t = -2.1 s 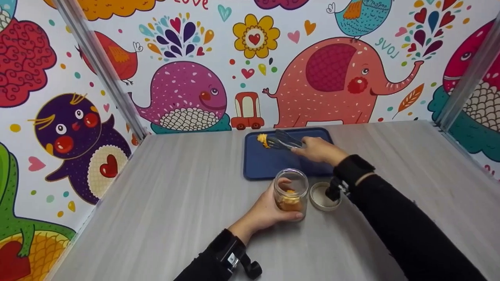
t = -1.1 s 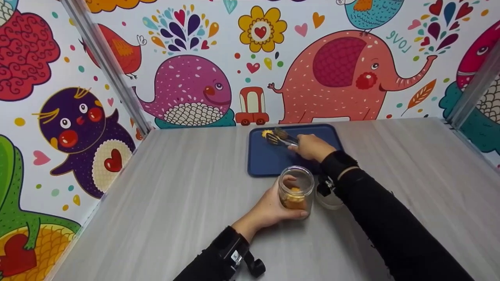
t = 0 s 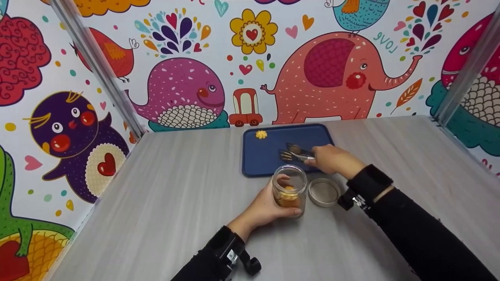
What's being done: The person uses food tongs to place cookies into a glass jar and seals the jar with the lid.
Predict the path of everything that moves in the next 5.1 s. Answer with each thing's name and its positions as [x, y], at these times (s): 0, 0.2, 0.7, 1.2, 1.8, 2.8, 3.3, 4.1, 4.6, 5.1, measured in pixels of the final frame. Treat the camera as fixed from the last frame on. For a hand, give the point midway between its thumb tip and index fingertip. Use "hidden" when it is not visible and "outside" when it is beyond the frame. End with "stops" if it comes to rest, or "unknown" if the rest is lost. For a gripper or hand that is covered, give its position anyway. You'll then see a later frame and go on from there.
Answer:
metal food tongs: [308, 158] [314, 161] [320, 164] [323, 160] [331, 149] [329, 167] [329, 167] [331, 168] [331, 167] [334, 156]
yellow flower-shaped cookie: [288, 155] [294, 157] [299, 159] [299, 154] [298, 142] [292, 168] [293, 169] [293, 170] [290, 190] [290, 190]
right hand: [309, 161] [315, 164] [322, 172] [324, 167] [329, 159] [331, 180] [331, 181] [332, 181] [333, 179] [331, 167]

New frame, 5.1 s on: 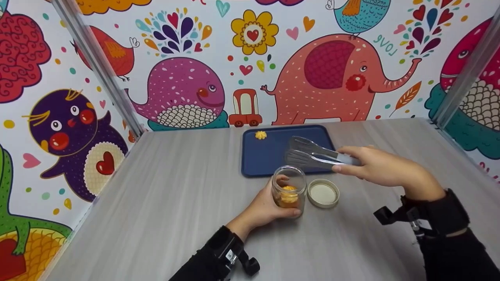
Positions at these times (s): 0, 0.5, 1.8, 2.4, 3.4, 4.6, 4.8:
metal food tongs: [334, 158] [324, 153] [279, 135] [279, 138] [306, 157] [330, 153] [332, 151]
yellow flower-shaped cookie: [261, 135] [261, 135] [260, 134] [263, 135] [285, 154] [298, 149] [298, 144]
right hand: [330, 168] [323, 160] [282, 146] [282, 144] [309, 165] [330, 161] [333, 158]

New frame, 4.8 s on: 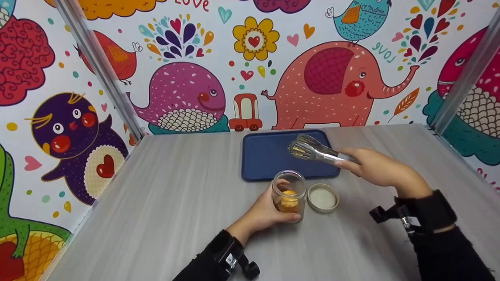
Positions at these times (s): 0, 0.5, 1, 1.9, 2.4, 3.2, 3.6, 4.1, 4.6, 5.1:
metal food tongs: [331, 155] [334, 159] [332, 167] [332, 175] [331, 177] [351, 153] [370, 145] [382, 152] [377, 160] [377, 161]
yellow flower-shaped cookie: [298, 149] [290, 153] [289, 165] [291, 175] [288, 184] stops
right hand: [332, 163] [335, 166] [334, 177] [333, 184] [333, 187] [352, 163] [364, 153] [379, 158] [376, 165] [378, 168]

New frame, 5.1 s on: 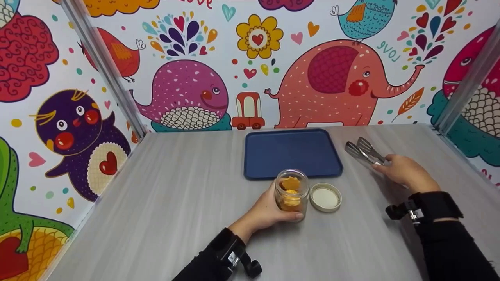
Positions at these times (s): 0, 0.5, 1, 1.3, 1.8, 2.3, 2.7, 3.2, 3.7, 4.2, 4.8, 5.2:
cream round jar lid: [326, 197] [326, 197] [326, 197] [326, 197] [326, 197] [324, 197] [327, 185] [328, 181] [327, 182] [327, 178] [307, 171] [290, 179]
right hand: [381, 168] [380, 172] [375, 158] [348, 167] [323, 200] [323, 206] [325, 193] [323, 189] [321, 188] [321, 185] [299, 178] [283, 184]

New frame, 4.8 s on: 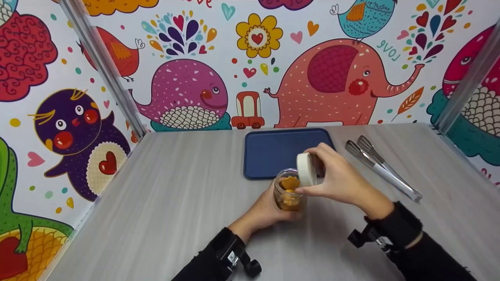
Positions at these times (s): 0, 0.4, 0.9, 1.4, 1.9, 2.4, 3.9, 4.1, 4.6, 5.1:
cream round jar lid: [307, 170] [290, 179] stops
right hand: [299, 177] [283, 183] [281, 183] [286, 184] [286, 183] [288, 183] [291, 182] [292, 183] [292, 186] [294, 182]

